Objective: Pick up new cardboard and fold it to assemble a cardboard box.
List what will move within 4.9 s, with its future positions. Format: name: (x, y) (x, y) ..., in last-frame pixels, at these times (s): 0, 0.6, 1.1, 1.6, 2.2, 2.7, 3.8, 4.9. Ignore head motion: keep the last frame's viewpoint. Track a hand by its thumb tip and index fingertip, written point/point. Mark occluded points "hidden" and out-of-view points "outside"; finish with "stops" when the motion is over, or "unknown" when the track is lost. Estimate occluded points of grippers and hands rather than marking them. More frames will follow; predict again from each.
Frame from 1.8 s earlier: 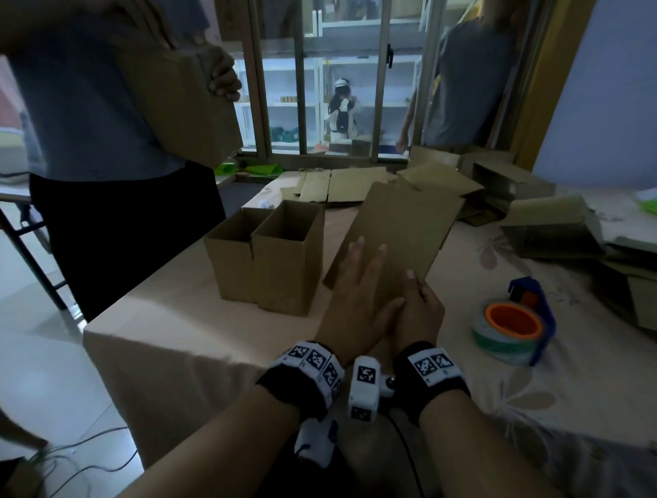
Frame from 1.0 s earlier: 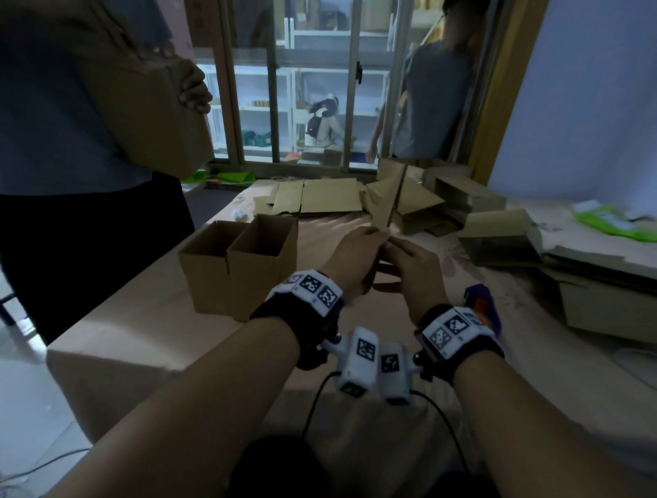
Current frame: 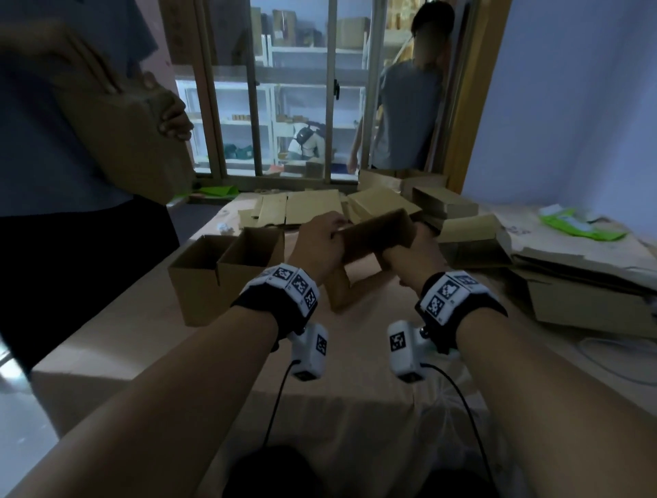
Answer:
brown cardboard box: (368, 255) (337, 277) (335, 276) (330, 277) (334, 277) (337, 277) (339, 275) (343, 281)
left hand: (333, 230)/(348, 223) (307, 217)/(313, 217) (306, 221)/(307, 225) (304, 222)/(310, 224) (296, 202)/(307, 224) (306, 229)/(310, 208) (311, 244)/(313, 243) (311, 238)/(310, 238)
right hand: (383, 250)/(410, 226) (368, 259)/(381, 231) (356, 257)/(368, 231) (354, 264)/(358, 251) (361, 268)/(360, 254) (363, 267)/(361, 251) (356, 255)/(358, 253) (360, 251)/(359, 238)

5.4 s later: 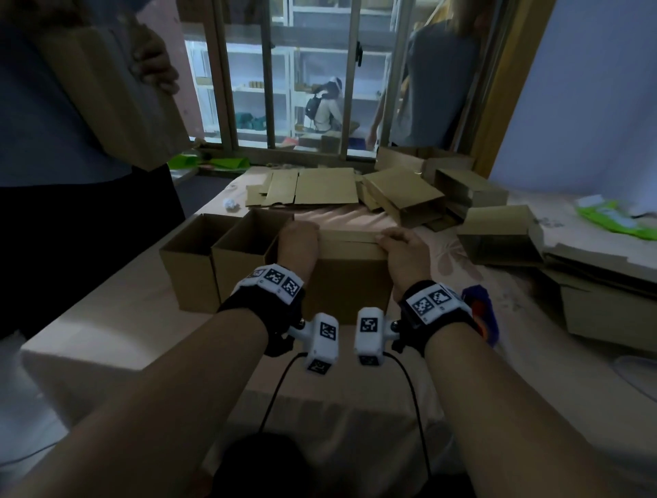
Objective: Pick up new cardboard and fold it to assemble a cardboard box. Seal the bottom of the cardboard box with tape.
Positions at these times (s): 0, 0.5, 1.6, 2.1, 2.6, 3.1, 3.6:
brown cardboard box: (347, 275) (377, 284) (388, 287) stops
blue and orange tape dispenser: (479, 314) (479, 314) (462, 326) (453, 216) (405, 212) (408, 208) (401, 201)
right hand: (380, 234)/(381, 229) (417, 246)/(421, 239) (469, 316)/(490, 317) (476, 216)/(482, 209) (421, 206)/(422, 182) (426, 209)/(420, 178) (418, 194)/(417, 173)

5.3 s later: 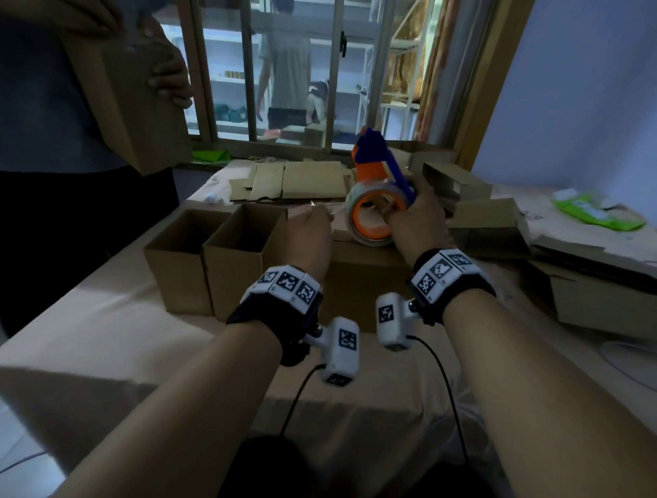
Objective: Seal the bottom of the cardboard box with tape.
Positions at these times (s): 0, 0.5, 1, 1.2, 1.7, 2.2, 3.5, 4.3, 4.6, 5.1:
brown cardboard box: (364, 279) (367, 280) (366, 278) (365, 277) (364, 277) (362, 272) (368, 277) (368, 281) (371, 279) (379, 282)
blue and orange tape dispenser: (377, 193) (375, 197) (378, 203) (379, 200) (375, 205) (376, 204) (377, 202) (376, 202) (376, 201) (424, 211)
left hand: (325, 207)/(335, 212) (319, 235)/(328, 241) (313, 241)/(324, 245) (309, 251)/(312, 244) (329, 259)/(314, 253) (344, 267)/(336, 274) (352, 218)/(353, 222) (360, 233)/(342, 224) (357, 232)/(344, 224) (352, 234)/(341, 222)
right hand: (384, 204)/(395, 177) (377, 207)/(394, 176) (396, 199)/(407, 178) (395, 204)/(405, 178) (397, 207)/(401, 183) (396, 196)/(398, 181) (400, 195)/(399, 184) (400, 203)/(395, 186) (406, 202)/(402, 182) (457, 198)/(450, 181)

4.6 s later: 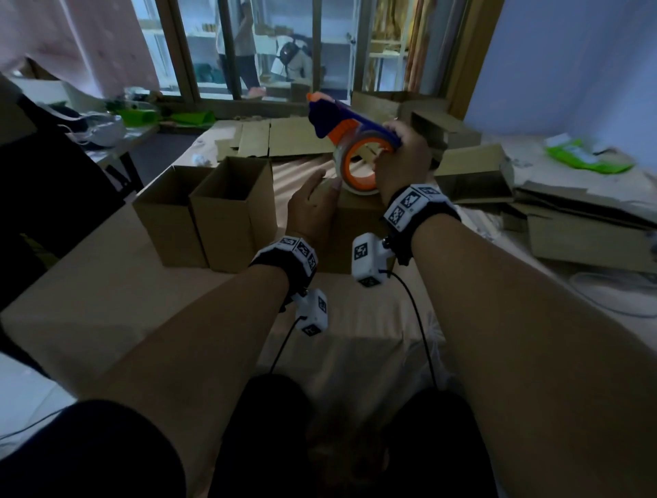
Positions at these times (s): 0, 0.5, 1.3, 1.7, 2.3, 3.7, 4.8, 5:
brown cardboard box: (354, 224) (361, 226) (361, 225) (362, 225) (363, 227) (367, 234) (360, 227) (360, 227)
blue and orange tape dispenser: (356, 147) (403, 154) (425, 198) stops
left hand: (338, 178)/(327, 173) (333, 180)/(324, 171) (321, 186)/(322, 173) (320, 189)/(323, 170) (321, 185)/(334, 189) (375, 175)/(362, 187) (406, 192)/(375, 191) (408, 192)/(376, 188)
right hand: (386, 146)/(381, 126) (434, 139)/(428, 122) (446, 205)/(451, 191) (446, 210)/(453, 196) (448, 210)/(449, 198) (438, 210)/(437, 190) (441, 219)/(434, 194) (441, 217)/(435, 192)

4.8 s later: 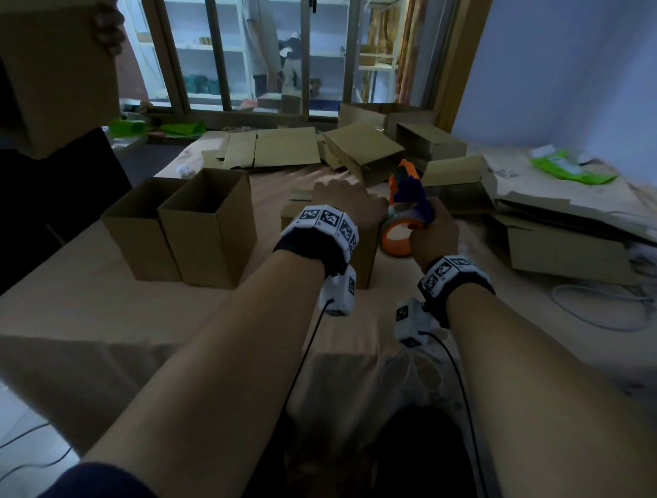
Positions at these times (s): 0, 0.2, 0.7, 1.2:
blue and orange tape dispenser: (406, 212) (407, 210) (407, 216) (429, 239)
right hand: (420, 230)/(413, 205) (420, 228)/(414, 203) (427, 231)/(414, 206) (445, 251)/(434, 226)

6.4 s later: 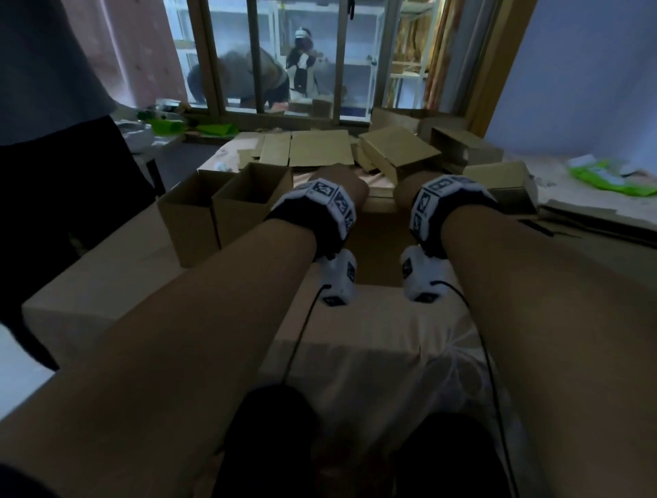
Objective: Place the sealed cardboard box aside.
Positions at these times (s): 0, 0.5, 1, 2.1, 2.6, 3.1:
brown cardboard box: hidden (377, 237) (374, 238) (382, 157) (366, 227) (358, 219)

